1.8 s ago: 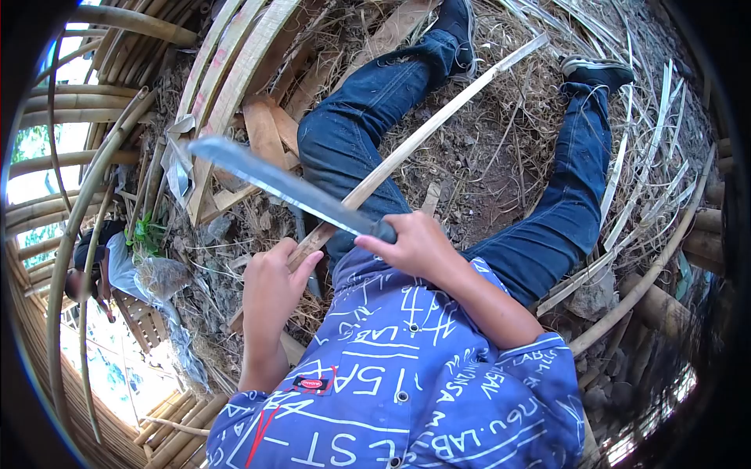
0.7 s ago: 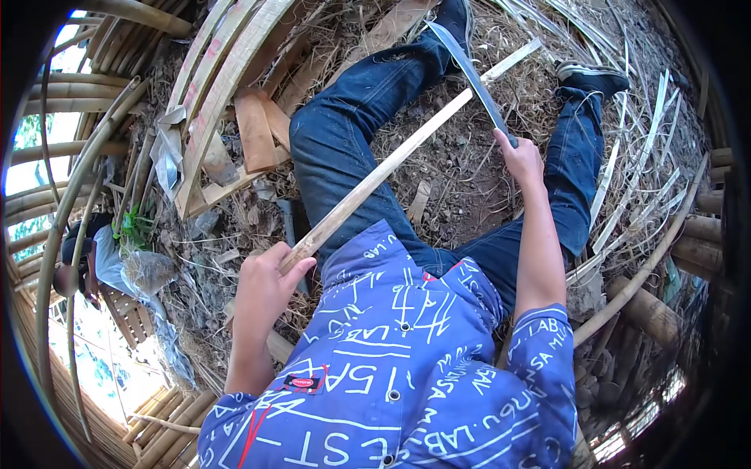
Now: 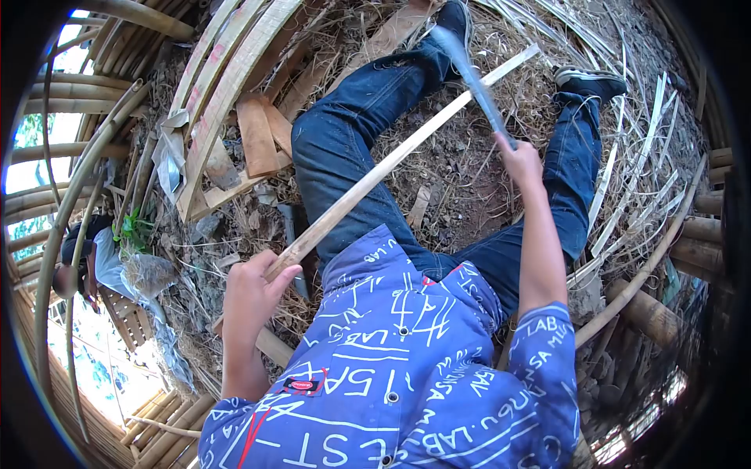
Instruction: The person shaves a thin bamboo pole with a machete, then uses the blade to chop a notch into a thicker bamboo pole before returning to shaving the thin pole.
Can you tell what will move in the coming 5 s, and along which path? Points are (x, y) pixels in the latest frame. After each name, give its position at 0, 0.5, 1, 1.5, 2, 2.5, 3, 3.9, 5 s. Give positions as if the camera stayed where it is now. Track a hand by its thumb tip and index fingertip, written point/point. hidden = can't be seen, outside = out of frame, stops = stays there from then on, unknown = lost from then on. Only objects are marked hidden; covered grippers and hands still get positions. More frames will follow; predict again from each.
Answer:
steel machete with dark handle: (480, 91) (449, 115) (300, 190) (332, 175) (316, 187) (414, 112) (471, 94) (289, 226) (339, 178)
thin split bamboo pole: (391, 162) (393, 156) (373, 145) (388, 137) (393, 140) (381, 142) (380, 149) (367, 161) (365, 154)
left hand: (298, 264)/(276, 270) (308, 250)/(289, 251) (299, 260)/(288, 260) (318, 242)/(312, 240) (326, 239)/(318, 244) (312, 249)/(307, 254) (290, 270)/(284, 274) (295, 271)/(289, 276) (290, 266)/(281, 276)
right hand: (495, 131)/(508, 150) (456, 166)/(467, 187) (351, 254)/(384, 247) (367, 238)/(398, 241) (367, 230)/(406, 225) (450, 160)/(476, 174) (487, 136)/(502, 162) (340, 256)/(379, 244) (385, 221)/(419, 220)

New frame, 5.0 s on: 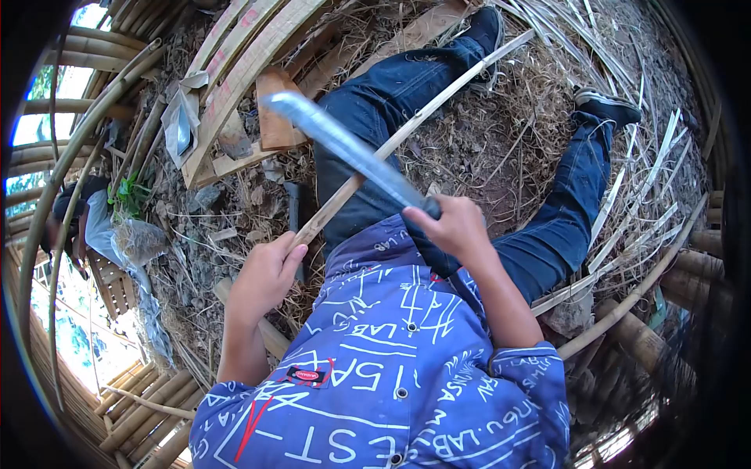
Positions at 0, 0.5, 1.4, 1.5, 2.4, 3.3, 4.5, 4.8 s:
steel machete with dark handle: (364, 159) (428, 109) (422, 117) (462, 93) (486, 91) (470, 104) (584, 110) (593, 96)
thin split bamboo pole: (397, 138) (401, 138) (409, 128) (407, 129) (417, 121) (409, 122) (405, 125) (409, 86)
left hand: (305, 243)/(292, 253) (302, 249)/(292, 257) (296, 245)/(285, 253) (289, 250)/(278, 258) (292, 243)/(282, 250) (272, 248)/(269, 253) (203, 279)/(200, 285) (215, 265)/(212, 266)
right hand: (406, 209)/(436, 212) (458, 156)/(481, 173) (454, 160)/(472, 169) (485, 138)/(499, 155) (497, 130)/(511, 154) (494, 145)/(510, 161) (581, 140)/(582, 167) (590, 141)/(588, 167)

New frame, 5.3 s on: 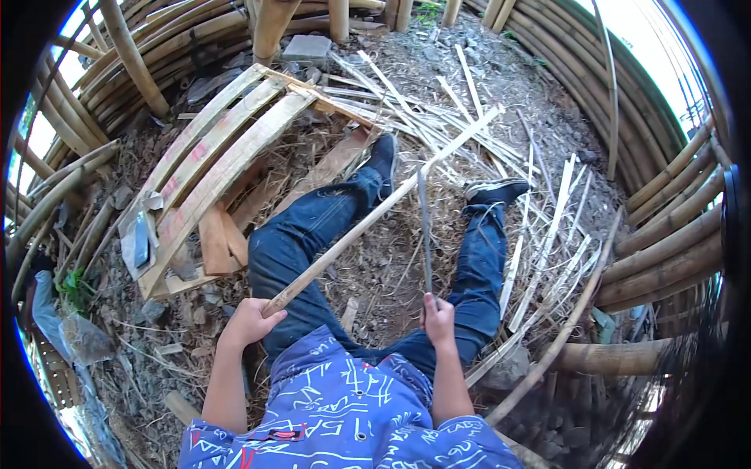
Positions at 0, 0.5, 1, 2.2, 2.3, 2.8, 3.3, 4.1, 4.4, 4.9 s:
steel machete with dark handle: (426, 240) (432, 244) (436, 251) (426, 250) (421, 247) (422, 241) (429, 223) (422, 218) (390, 229) (314, 290)
thin split bamboo pole: (381, 209) (386, 226) (390, 230) (386, 228) (387, 227) (389, 229) (393, 229) (409, 220) (410, 218) (395, 231)
left hand: (283, 312)/(271, 316) (294, 308)/(280, 311) (295, 306)/(279, 311) (295, 306)/(279, 311) (296, 306)/(280, 311) (294, 309)/(278, 311) (279, 317)/(260, 320) (273, 311)/(251, 313) (288, 318)/(265, 319) (312, 328)/(299, 317)
right hand: (425, 290)/(424, 311) (427, 280)/(411, 304) (438, 272)/(416, 295) (426, 274)/(407, 297) (422, 274)/(405, 298) (421, 270)/(415, 295) (441, 262)/(457, 275) (438, 268)/(456, 273) (415, 285)/(436, 282) (348, 334)/(363, 326)

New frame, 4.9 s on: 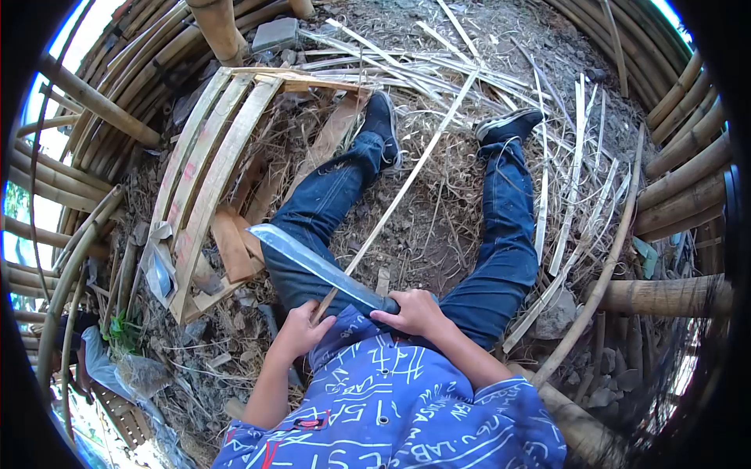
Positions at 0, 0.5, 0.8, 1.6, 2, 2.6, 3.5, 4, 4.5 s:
steel machete with dark handle: (331, 274) (364, 243) (371, 230) (406, 198) (412, 190) (432, 177) (474, 136) (442, 114) (484, 99)
thin split bamboo pole: (401, 193) (394, 220) (389, 221) (371, 227) (359, 233) (368, 237) (345, 219) (377, 175) (384, 178)
left hand: (335, 315)/(322, 305) (328, 322)/(319, 314) (321, 322)/(312, 314) (284, 342)/(275, 335) (263, 345)/(255, 338) (263, 359)/(254, 352) (215, 368)/(203, 368) (220, 343)/(204, 352) (205, 341)/(191, 349)
right hand: (373, 313)/(390, 300) (394, 281)/(408, 285) (403, 261)/(421, 264) (427, 227)/(442, 239) (433, 222)/(448, 233) (442, 208)/(451, 224) (478, 175)/(483, 199) (465, 181)/(475, 197) (508, 160)/(520, 179)

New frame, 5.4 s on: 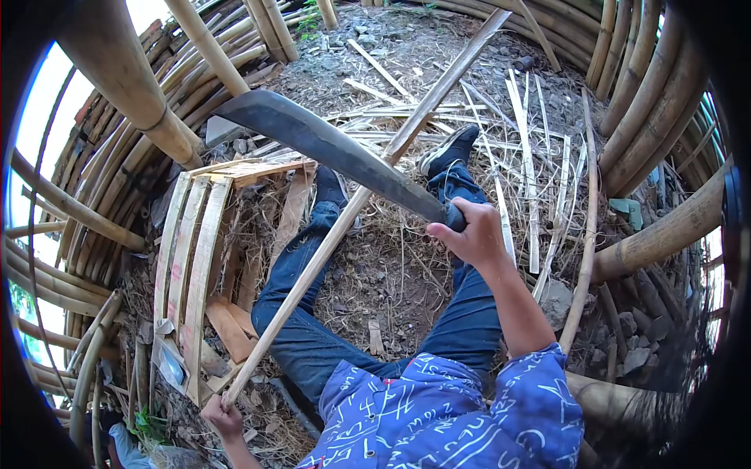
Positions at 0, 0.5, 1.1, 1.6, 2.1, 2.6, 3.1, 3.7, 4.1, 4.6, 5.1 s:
steel machete with dark handle: (364, 168) (367, 157) (425, 115) (428, 106) (417, 137) (472, 107) (421, 173) (390, 305) (319, 294) (321, 298) (320, 307)
thin split bamboo pole: (358, 203) (365, 196) (373, 202) (358, 206) (346, 211) (365, 201) (280, 201) (325, 278) (322, 293) (338, 287) (346, 276)
left hand: (221, 393)/(222, 409) (221, 390)/(220, 406) (210, 395)/(211, 406) (218, 392)/(215, 405) (209, 396)/(206, 408) (207, 396)/(207, 406) (235, 367)/(231, 378) (292, 342)/(278, 347) (297, 351)/(292, 351) (315, 348)/(309, 354) (310, 353)/(303, 360)
right hand: (422, 227)/(450, 219) (433, 229)/(461, 223) (474, 187)/(498, 194) (464, 172)/(486, 186) (459, 187)/(486, 192) (489, 164)/(505, 185) (429, 244)/(429, 264) (385, 317)/(396, 334) (355, 326)/(376, 328) (354, 340)/(373, 339) (363, 329)/(386, 322)

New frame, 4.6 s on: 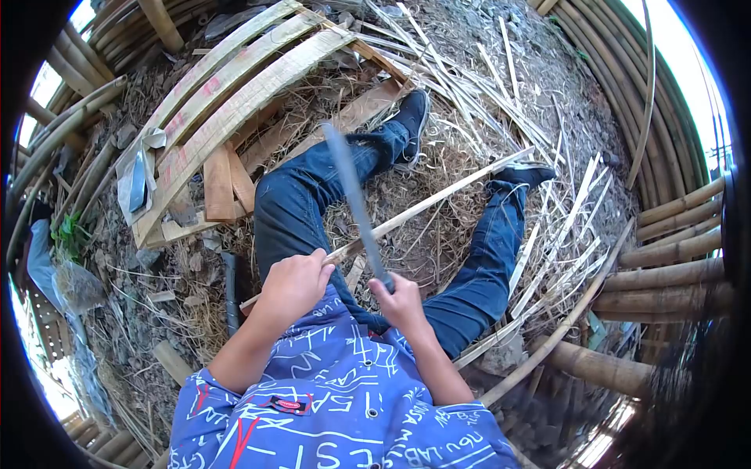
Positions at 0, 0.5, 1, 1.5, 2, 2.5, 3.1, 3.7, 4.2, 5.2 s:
steel machete with dark handle: (360, 213) (351, 221) (363, 216) (399, 204) (394, 198) (396, 196) (402, 198) (377, 209) (384, 206) (423, 193)
thin split bamboo pole: (399, 218) (412, 213) (415, 209) (407, 209) (407, 203) (405, 204) (408, 201) (412, 201) (410, 201) (400, 204)
left hand: (331, 263)/(317, 265) (323, 266)/(307, 267) (323, 266)/(307, 266) (299, 275)/(282, 278) (287, 276)/(267, 280) (283, 275)/(266, 276) (275, 272)/(259, 273) (287, 269)/(268, 274) (281, 268)/(266, 279) (254, 281)/(239, 291)
right hand: (369, 277)/(380, 285) (382, 271)/(400, 276) (388, 267)/(399, 279) (407, 248)/(416, 262) (407, 244)/(415, 258) (406, 244)/(416, 258) (409, 247)/(418, 256) (391, 262)/(405, 267) (406, 253)/(414, 260) (421, 239)/(426, 251)

